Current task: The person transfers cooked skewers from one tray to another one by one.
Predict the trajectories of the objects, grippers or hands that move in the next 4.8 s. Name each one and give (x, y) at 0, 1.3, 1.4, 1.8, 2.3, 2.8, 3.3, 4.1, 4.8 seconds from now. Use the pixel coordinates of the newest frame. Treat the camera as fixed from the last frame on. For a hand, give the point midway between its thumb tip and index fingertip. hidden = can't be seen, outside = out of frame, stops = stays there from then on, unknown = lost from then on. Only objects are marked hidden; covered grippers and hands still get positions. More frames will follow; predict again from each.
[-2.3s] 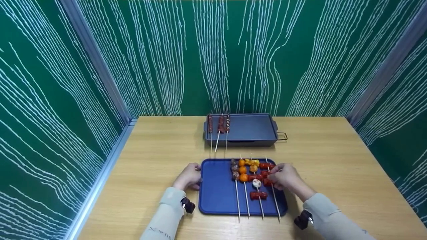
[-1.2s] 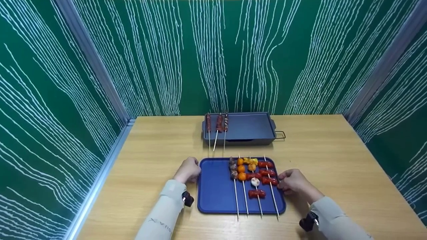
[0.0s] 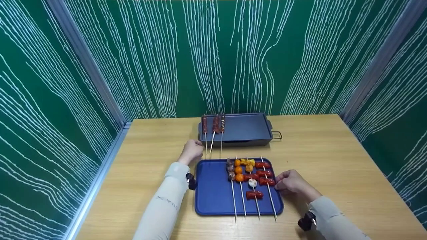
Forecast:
thin red meat skewer: (205, 131) (205, 131) (206, 131) (207, 129) (202, 123) (200, 126) (201, 130) (198, 144) (202, 160)
left hand: (211, 146) (218, 147) (218, 146) (219, 144) (214, 141) (213, 144) (213, 150) (211, 165) (214, 183)

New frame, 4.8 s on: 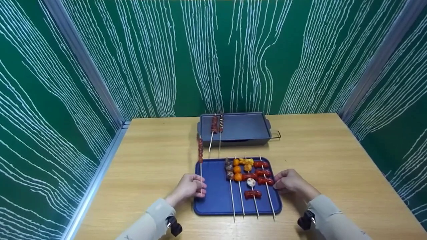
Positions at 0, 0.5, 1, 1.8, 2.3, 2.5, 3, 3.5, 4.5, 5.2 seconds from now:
thin red meat skewer: (201, 160) (202, 168) (209, 175) (218, 180) (221, 181) stops
left hand: (213, 183) (214, 191) (220, 197) (229, 203) (232, 202) (232, 200) (233, 199) (232, 195) (229, 153) (222, 139)

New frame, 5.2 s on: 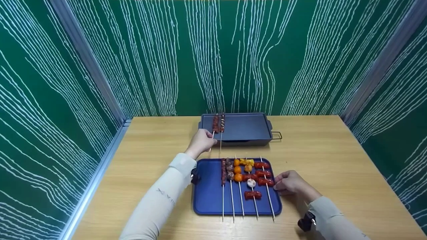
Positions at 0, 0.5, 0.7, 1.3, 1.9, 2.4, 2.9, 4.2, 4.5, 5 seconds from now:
left hand: (223, 139) (216, 142) (216, 142) (218, 140) (220, 141) (224, 140) (223, 139) (219, 145) (222, 148) (220, 155)

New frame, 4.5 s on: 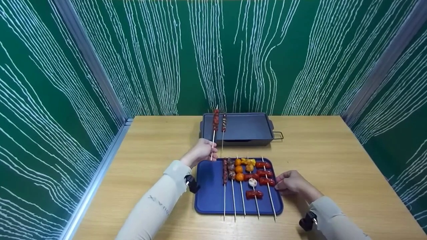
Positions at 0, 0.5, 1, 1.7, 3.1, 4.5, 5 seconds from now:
chunky red meat skewer: (215, 127) (213, 134) (212, 143) (211, 160) (218, 177) stops
left hand: (223, 147) (221, 155) (219, 165) (219, 182) (228, 199) (222, 178) (223, 155)

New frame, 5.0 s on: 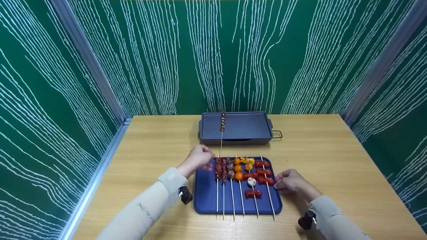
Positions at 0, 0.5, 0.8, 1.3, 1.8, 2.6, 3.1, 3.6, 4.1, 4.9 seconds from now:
brown and white striped skewer: (222, 129) (222, 129) (222, 129) (222, 129) (223, 130) (223, 130) (220, 127) (216, 125) (211, 126) (207, 132)
left hand: (222, 155) (226, 146) (225, 145) (230, 145) (230, 144) (232, 141) (231, 140) (227, 139) (223, 144) (218, 152)

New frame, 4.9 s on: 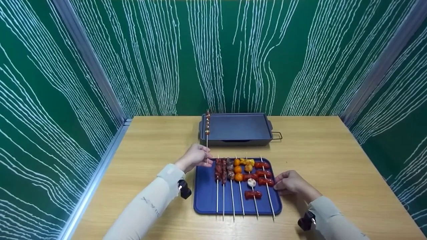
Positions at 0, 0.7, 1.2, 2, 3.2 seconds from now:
brown and white striped skewer: (207, 133) (204, 145) (207, 156) (206, 176) (208, 180)
left hand: (218, 153) (215, 167) (217, 178) (218, 198) (217, 201)

